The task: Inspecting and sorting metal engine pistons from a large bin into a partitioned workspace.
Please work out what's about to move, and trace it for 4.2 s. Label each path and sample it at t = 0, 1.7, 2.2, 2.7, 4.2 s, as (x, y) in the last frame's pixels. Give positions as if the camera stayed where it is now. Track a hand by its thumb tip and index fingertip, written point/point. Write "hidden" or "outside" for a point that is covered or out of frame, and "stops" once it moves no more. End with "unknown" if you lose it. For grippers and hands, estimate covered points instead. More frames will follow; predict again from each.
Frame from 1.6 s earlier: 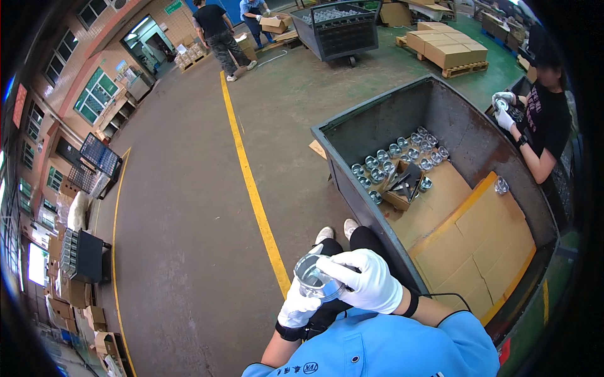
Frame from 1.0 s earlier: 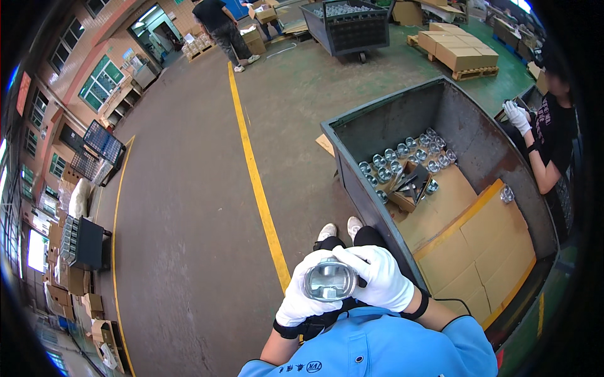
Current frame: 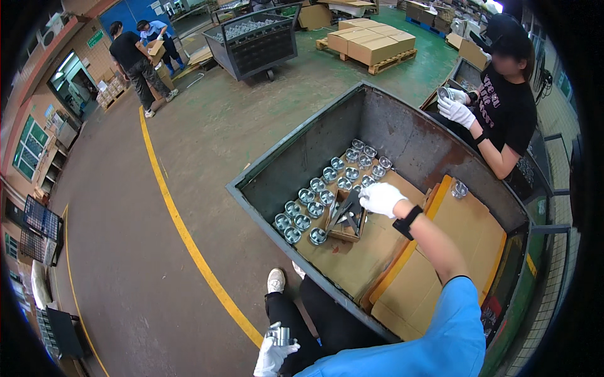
silver metal piston: (278, 336) (289, 321) (254, 335) (245, 365) (248, 372)
thin metal file: hidden hidden (350, 233) (303, 372) outside
left hand: (284, 341)/(283, 329) (284, 315)/(287, 310) (242, 342)/(250, 317) outside/(233, 343) outside/(229, 351)
right hand: (362, 202)/(363, 200) (351, 229)/(353, 228) (357, 240)/(359, 235) (315, 369)/(303, 370) (309, 374)/outside

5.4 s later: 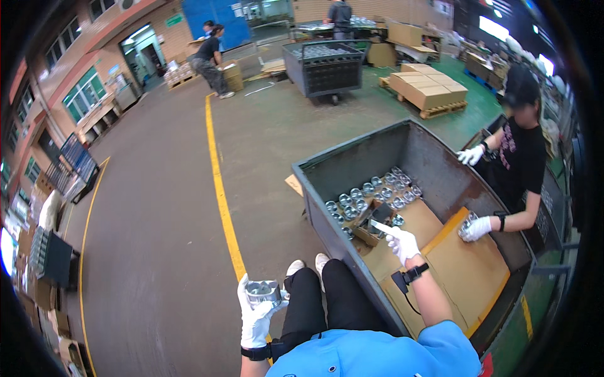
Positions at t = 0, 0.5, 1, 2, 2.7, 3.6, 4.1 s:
silver metal piston: (263, 293) (277, 296) (303, 301) (390, 298) (397, 296) hidden hidden
silver metal piston: (347, 234) (347, 234) (347, 234) (347, 234) (347, 234) (349, 245) (366, 261)
left hand: (270, 302)/(247, 276) (285, 312)/(267, 275) (312, 318)/(289, 279) (314, 303)/(312, 291) (311, 307)/(311, 297) (304, 296)/(310, 304) (319, 294)/(319, 299)
right hand: (395, 227)/(388, 231) (370, 242)/(368, 245) (326, 310)/(326, 268) (389, 300)/(401, 285) (395, 296)/(411, 279) (353, 250)/(353, 252) (361, 264)/(366, 262)

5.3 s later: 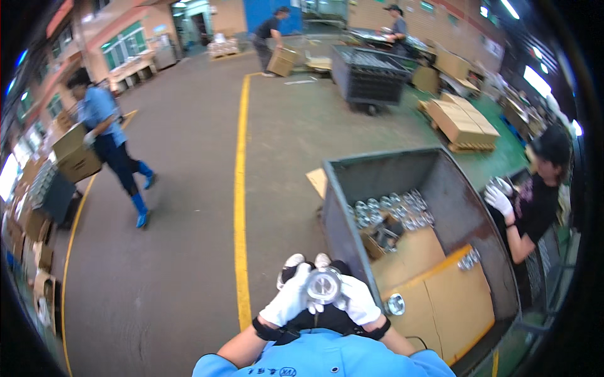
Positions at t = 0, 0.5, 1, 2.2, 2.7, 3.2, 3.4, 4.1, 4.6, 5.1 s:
silver metal piston: (323, 287) (329, 289) (312, 287) (306, 287) (313, 293) (309, 288) (306, 288) (307, 286) (315, 290) (311, 280)
left hand: (308, 269)/(328, 276) (312, 277)/(329, 279) (297, 262)/(329, 268) (275, 277)/(298, 258) (320, 321)/(297, 262) (311, 295)/(306, 275) (310, 295)/(302, 272) (309, 296)/(298, 266) (321, 300)/(303, 262) (310, 297)/(312, 260)
right hand: (340, 282)/(328, 285) (347, 284)/(334, 284) (328, 290)/(320, 276) (320, 294)/(320, 267) (329, 291)/(329, 274) (319, 297)/(324, 268) (319, 293)/(321, 269) (322, 290)/(331, 254) (328, 290)/(330, 275) (326, 288)/(324, 274)

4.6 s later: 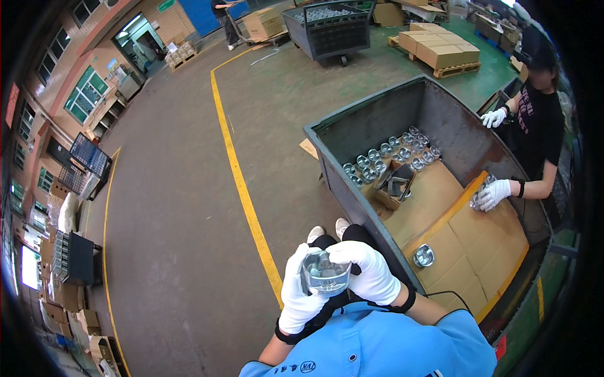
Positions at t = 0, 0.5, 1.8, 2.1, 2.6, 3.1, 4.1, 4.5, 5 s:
silver metal piston: (326, 273) (317, 266) (316, 265) (317, 265) (400, 238) (439, 247) stops
small cardboard box of tools: (394, 185) (394, 185) (394, 185) (394, 185) (394, 185) (394, 185) (391, 182) (391, 191) (376, 219)
left hand: (336, 281)/(302, 251) (318, 287)/(313, 242) (312, 282)/(296, 244) (310, 275)/(305, 242) (326, 283)/(315, 264) (284, 322)/(280, 322) (282, 301)/(281, 303) (299, 308)/(299, 312) (306, 303)/(306, 306)
right hand: (339, 269)/(333, 256) (335, 269)/(326, 258) (324, 283)/(326, 250) (329, 278)/(333, 246) (405, 246)/(402, 240) (434, 249)/(436, 252) (403, 198)/(409, 206) (410, 206)/(416, 206) (394, 229)/(393, 231)

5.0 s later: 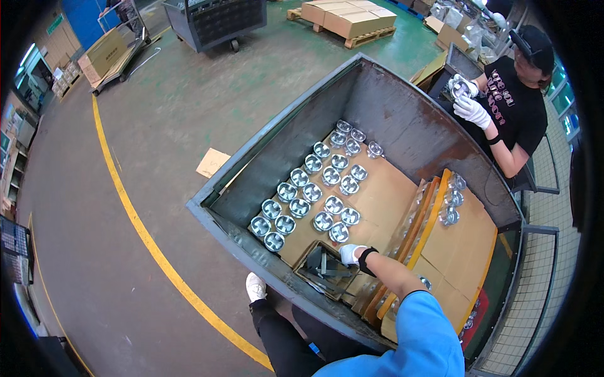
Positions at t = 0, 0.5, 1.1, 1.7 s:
silver metal piston: (339, 232) (338, 236) (346, 229) (434, 337)
right hand: (344, 259)/(343, 257) (338, 231)/(339, 231) (344, 230)/(349, 229) (451, 310)/(432, 296)

